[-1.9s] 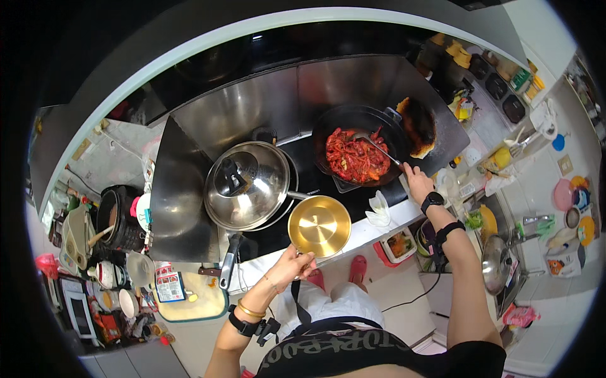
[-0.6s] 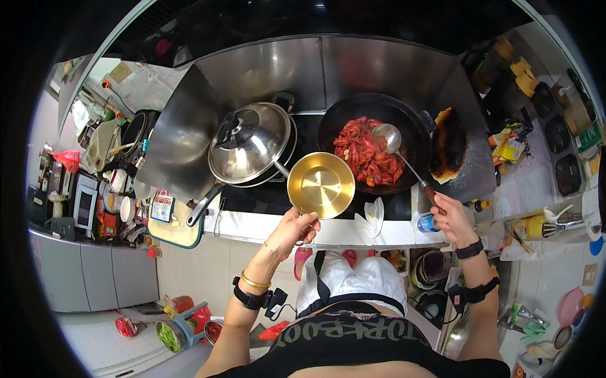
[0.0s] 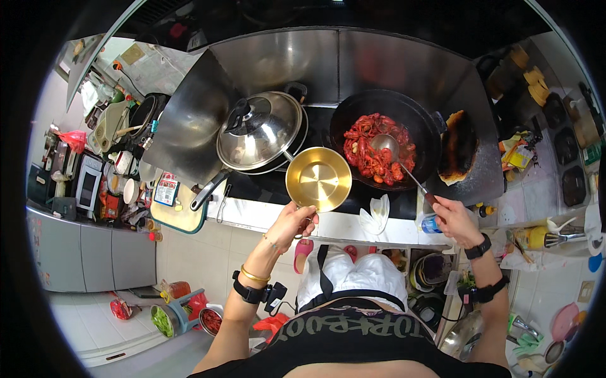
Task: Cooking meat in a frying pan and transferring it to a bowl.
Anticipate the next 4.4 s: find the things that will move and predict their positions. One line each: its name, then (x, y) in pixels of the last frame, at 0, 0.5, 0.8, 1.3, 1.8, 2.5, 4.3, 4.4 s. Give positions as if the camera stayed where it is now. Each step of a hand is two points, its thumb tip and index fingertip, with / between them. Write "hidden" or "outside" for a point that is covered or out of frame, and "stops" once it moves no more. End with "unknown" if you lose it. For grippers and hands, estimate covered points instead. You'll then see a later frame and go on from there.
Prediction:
gold metal bowl: (318, 179) (317, 172) (324, 175) (324, 169) (312, 168) (312, 176) (343, 162) (340, 164)
steel ladle with wooden handle: (401, 165) (414, 170) (406, 179) (410, 168) (399, 138) (390, 160) (418, 153) (419, 154)
batch of red crayfish: (378, 149) (381, 147) (378, 144) (380, 146) (377, 148) (383, 152) (392, 150) (391, 150)
left hand: (314, 208)/(314, 211) (312, 201)/(312, 204) (318, 202)/(318, 205) (321, 198)/(321, 201) (312, 197)/(312, 198) (311, 203)/(311, 203) (341, 199)/(340, 194) (338, 201)/(338, 195)
right hand: (437, 205)/(430, 199) (452, 213)/(445, 204) (442, 211)/(434, 210) (453, 207)/(443, 205) (426, 183)/(428, 168) (427, 189)/(418, 191) (441, 199)/(441, 189) (444, 201)/(444, 189)

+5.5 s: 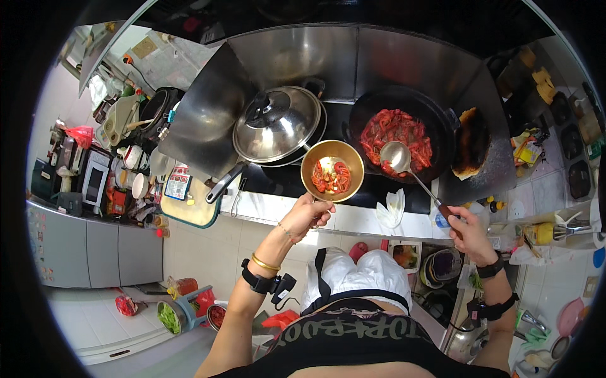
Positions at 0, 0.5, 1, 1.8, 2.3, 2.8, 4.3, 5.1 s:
gold metal bowl: (332, 171) (326, 168) (331, 185) (315, 206) (290, 224) outside hidden hidden
steel ladle with wooden handle: (417, 178) (408, 180) (402, 185) (343, 194) (342, 204) (396, 199) hidden hidden
batch of red crayfish: (395, 140) (389, 143) (385, 143) (384, 152) stops
small portion of red crayfish: (330, 176) (324, 172) (336, 188) (341, 206) (328, 208) (298, 308) outside outside
left hand: (332, 202)/(333, 207) (329, 196)/(328, 202) (337, 213)/(336, 220) (344, 226)/(344, 231) (335, 232)/(334, 236) (317, 325)/(318, 327) outside outside
right hand: (451, 217)/(445, 211) (451, 216)/(450, 198) (455, 216)/(448, 209) (453, 232)/(444, 221) (446, 224)/(435, 214) (424, 176)/(412, 182) outside outside

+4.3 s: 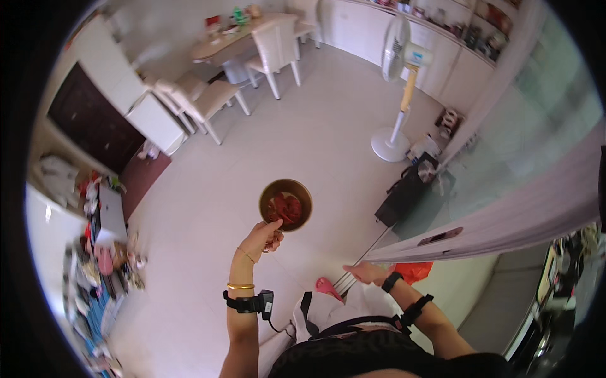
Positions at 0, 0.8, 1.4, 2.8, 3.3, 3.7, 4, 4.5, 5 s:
gold metal bowl: (286, 204) (221, 50) (220, 41) (219, 28) (219, 28) hidden hidden hidden hidden
small portion of red crayfish: (285, 208) (237, 88) (232, 67) hidden hidden hidden hidden hidden hidden
left hand: (281, 221)/(277, 233) (235, 101)/(235, 103) (234, 73)/(232, 75) (277, 84)/(281, 87) (332, 132)/(341, 136) (374, 261)/(379, 271) (452, 270)/(459, 275) (506, 307)/(508, 309) (477, 362)/(474, 365)
right hand: (344, 269)/(361, 280) (286, 107)/(292, 116) (287, 83)/(289, 86) (278, 103)/(270, 107) (332, 158)/(322, 162) (371, 266)/(371, 260) (404, 306)/(401, 302) outside outside

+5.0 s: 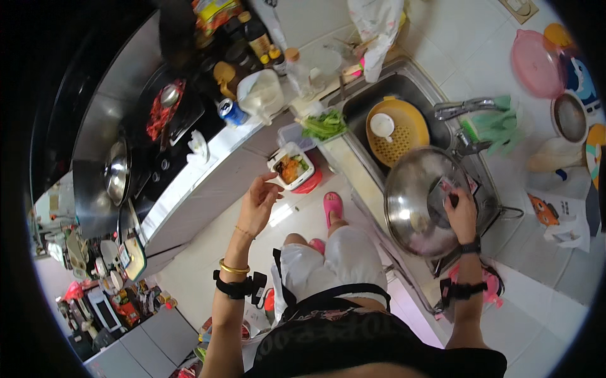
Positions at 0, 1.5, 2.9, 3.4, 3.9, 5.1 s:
steel ladle with wooden handle: (168, 109) (168, 109) (188, 133) (170, 126) (179, 134) (197, 130)
batch of red crayfish: (164, 112) (164, 112) (196, 123) (187, 131) stops
left hand: (275, 191)/(277, 178) (227, 261)/(226, 253) (196, 277)/(192, 270) (199, 275)/(196, 268) (199, 279)/(196, 271) (193, 275)/(191, 268)
right hand: (448, 198)/(454, 190) (279, 215)/(288, 214) (268, 115)/(264, 102) (263, 99)/(250, 88) (265, 113)/(250, 103) (268, 115)/(270, 105)

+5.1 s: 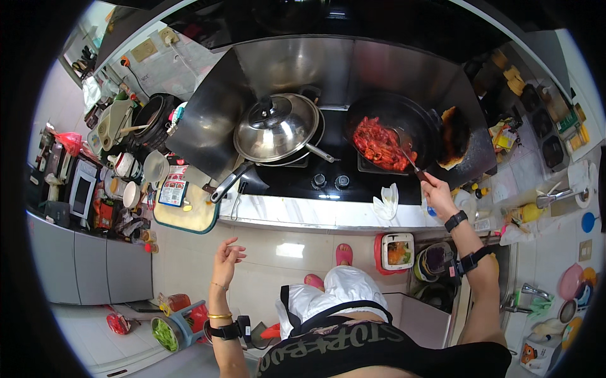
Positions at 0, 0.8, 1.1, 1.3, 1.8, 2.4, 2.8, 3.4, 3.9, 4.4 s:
steel ladle with wooden handle: (407, 157) (407, 168) (409, 167) (424, 130) (411, 143) (399, 150) (414, 135) (442, 127) stops
batch of red crayfish: (382, 145) (385, 134) (392, 134) (395, 134) (386, 133) (390, 132) (412, 108) stops
left hand: (236, 248)/(237, 239) (246, 235)/(248, 225) (243, 239)/(244, 229) (235, 241)/(236, 232) (235, 245)/(236, 235) (241, 235)/(242, 225) (258, 201)/(259, 191) (323, 207)/(325, 200) (386, 206)/(385, 200) (410, 199)/(410, 194)
right hand: (422, 185)/(422, 176) (437, 224)/(436, 203) (429, 206)/(429, 189) (442, 173)/(443, 157) (416, 161)/(416, 158) (401, 187)/(404, 171) (394, 163)/(402, 149) (448, 244)/(449, 245) (448, 277)/(448, 277) (459, 310)/(463, 309)

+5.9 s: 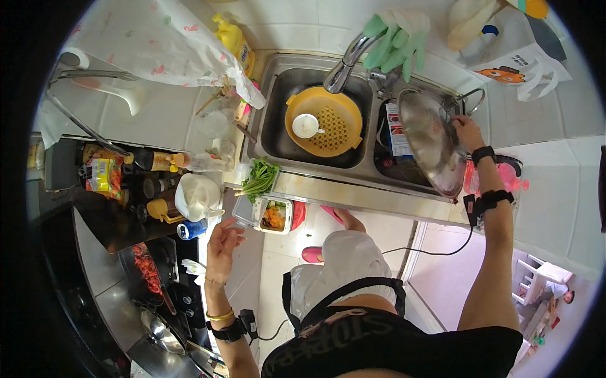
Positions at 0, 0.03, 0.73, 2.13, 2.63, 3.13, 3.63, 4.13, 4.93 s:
steel wok lid with black knob: (432, 142) (435, 142) (425, 150) (442, 176) (442, 176) (442, 176) (442, 176) (442, 176) (427, 162)
yellow plastic colander: (324, 121) (324, 121) (324, 121) (309, 142) (330, 150) stops
small white cup: (305, 126) (305, 126) (305, 126) (298, 137) (320, 146) stops
white cloth with pink print: (166, 43) (166, 43) (166, 43) (166, 43) (166, 43) (166, 43) outside outside (115, 26)
left hand: (234, 233)/(235, 221) (234, 232)/(235, 221) (237, 240)/(238, 229) (228, 270)/(228, 261) (263, 263)/(259, 251) (302, 307)/(295, 299) (298, 314)/(293, 307) (273, 304)/(270, 296) (267, 230)/(268, 219)
right hand: (455, 119)/(454, 117) (456, 118)/(456, 116) (443, 130)/(443, 124) (341, 163)/(346, 146) (359, 149)/(363, 150) (324, 110)/(313, 102) outside unknown

